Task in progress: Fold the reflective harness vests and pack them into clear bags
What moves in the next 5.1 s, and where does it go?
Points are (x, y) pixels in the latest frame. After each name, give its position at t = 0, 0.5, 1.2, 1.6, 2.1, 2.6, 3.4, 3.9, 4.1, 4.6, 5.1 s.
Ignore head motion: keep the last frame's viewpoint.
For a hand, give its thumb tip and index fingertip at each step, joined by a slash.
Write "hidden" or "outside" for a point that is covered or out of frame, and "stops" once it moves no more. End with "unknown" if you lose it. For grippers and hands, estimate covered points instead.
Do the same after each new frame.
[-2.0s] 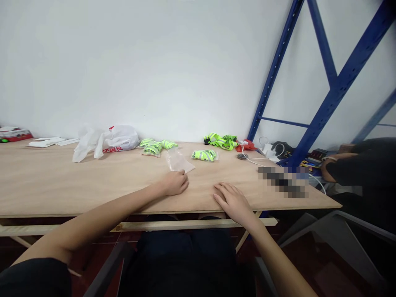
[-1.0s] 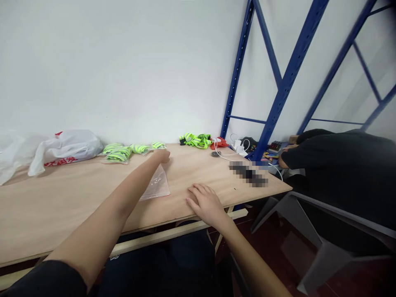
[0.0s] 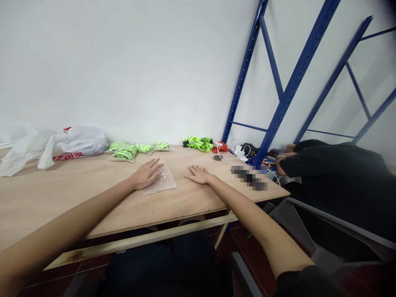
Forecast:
empty clear plastic bag: (159, 181) (160, 173) (151, 166) (125, 170) (107, 172) stops
neon reflective harness vest: (199, 144) (199, 144) (196, 144) (175, 163) (150, 192) (171, 179) (177, 162) (176, 162) (176, 169) stops
left hand: (160, 172)/(163, 165) (160, 170)/(163, 165) (152, 170)/(152, 165) (128, 168)/(130, 162) (153, 186)/(161, 177) (172, 165)/(175, 159) (160, 154)/(157, 150) (156, 150)/(157, 146) (160, 156)/(163, 155) (167, 173)/(167, 169) (165, 159)/(161, 161)
right hand: (184, 176)/(188, 167) (196, 157)/(198, 156) (192, 156)/(192, 159) (164, 175)/(157, 173) (173, 164)/(178, 171) (180, 171)/(176, 163) (206, 156)/(208, 150) (206, 155)/(205, 151) (204, 155)/(205, 151) (194, 154)/(196, 151) (181, 162)/(189, 167)

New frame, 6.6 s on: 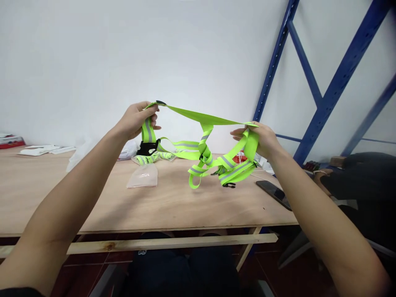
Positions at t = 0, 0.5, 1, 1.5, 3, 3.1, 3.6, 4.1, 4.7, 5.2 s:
neon reflective harness vest: (203, 148) (200, 145) (200, 141) (200, 172) (193, 193) (192, 194) (186, 190) (187, 191) (185, 194) (191, 193)
left hand: (162, 106)/(158, 112) (145, 127)/(137, 130) (130, 127)/(130, 127) (125, 135)/(119, 135) (117, 162)/(107, 163) (117, 165)/(108, 165) (167, 193)/(170, 191) (166, 211)/(168, 215) (160, 212)/(154, 219) (187, 202)/(188, 205)
right hand: (244, 125)/(245, 130) (244, 144)/(245, 140) (249, 139)/(249, 135) (255, 149)/(255, 148) (240, 164)/(241, 167) (238, 166)/(240, 169) (203, 200)/(198, 188) (211, 185)/(202, 179) (208, 182)/(208, 176) (220, 189)/(216, 182)

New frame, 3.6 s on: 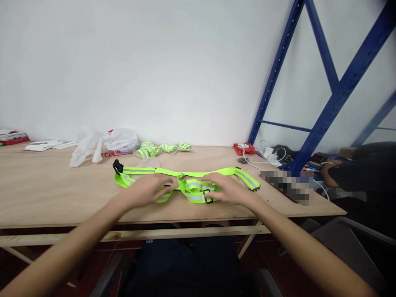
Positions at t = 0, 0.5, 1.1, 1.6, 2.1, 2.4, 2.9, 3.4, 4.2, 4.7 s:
neon reflective harness vest: (189, 183) (189, 184) (188, 187) (194, 186) (189, 183) (186, 186) (186, 182) (191, 181) (181, 165) (177, 170)
left hand: (169, 186)/(172, 184) (169, 203)/(171, 207) (163, 205)/(158, 211) (190, 195)/(190, 198) (178, 177)/(176, 183) (173, 172)/(171, 177) (164, 165)/(159, 171) (165, 171)/(161, 168) (121, 127)/(118, 146) unknown
right hand: (206, 193)/(200, 181) (214, 178)/(205, 172) (211, 175)/(211, 169) (223, 182)/(219, 174) (225, 182)/(222, 175) (227, 193)/(225, 185) (238, 184)/(241, 188) (252, 180)/(255, 185) (280, 159)/(283, 167) (264, 164)/(260, 157)

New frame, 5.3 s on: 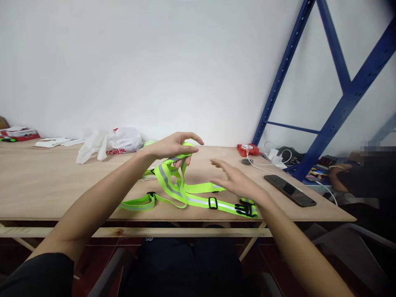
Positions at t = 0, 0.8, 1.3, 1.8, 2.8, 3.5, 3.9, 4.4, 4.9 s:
neon reflective harness vest: (181, 186) (192, 182) (194, 181) (194, 182) (200, 169) (199, 178) (198, 179) (191, 172) (184, 170)
left hand: (198, 149)/(202, 145) (184, 157)/(192, 139) (178, 151)/(179, 147) (181, 177)/(179, 176) (159, 143)/(156, 144) (169, 155)/(168, 152) (193, 196)/(187, 190) (165, 156)/(161, 161) (147, 134)/(142, 140)
right hand: (219, 177)/(217, 161) (214, 186)/(216, 188) (221, 184)/(219, 183) (213, 182)/(214, 181) (241, 155)/(248, 158) (236, 173)/(236, 174) (226, 214)/(222, 199) (239, 218)/(233, 213) (235, 196)/(229, 193)

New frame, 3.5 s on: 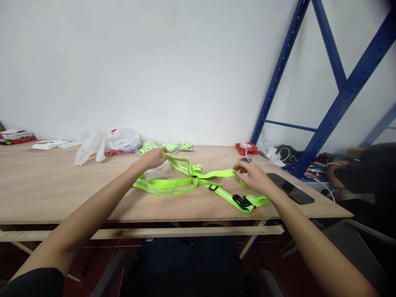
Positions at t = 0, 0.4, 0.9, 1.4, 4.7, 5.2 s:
neon reflective harness vest: (198, 177) (197, 178) (190, 172) (182, 170) hidden (193, 202)
left hand: (168, 156)/(166, 152) (192, 196)/(186, 190) (163, 157)/(160, 162) (144, 135)/(140, 141) unknown
right hand: (235, 171)/(234, 172) (226, 213)/(221, 198) (238, 216)/(232, 212) (234, 194)/(228, 192) unknown

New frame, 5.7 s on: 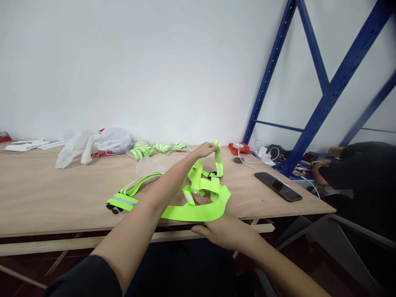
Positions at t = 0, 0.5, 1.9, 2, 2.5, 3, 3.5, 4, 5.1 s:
neon reflective harness vest: (195, 196) (193, 197) (189, 197) (189, 196) (183, 193) (181, 188) (178, 188) (180, 186) (182, 189)
left hand: (219, 146)/(217, 152) (145, 184)/(151, 177) (119, 206)/(126, 190) (120, 203)/(123, 188) (106, 184)/(97, 176) (101, 184)/(95, 177) (104, 196)/(102, 178) (104, 198)/(104, 172) (96, 210)/(103, 197)

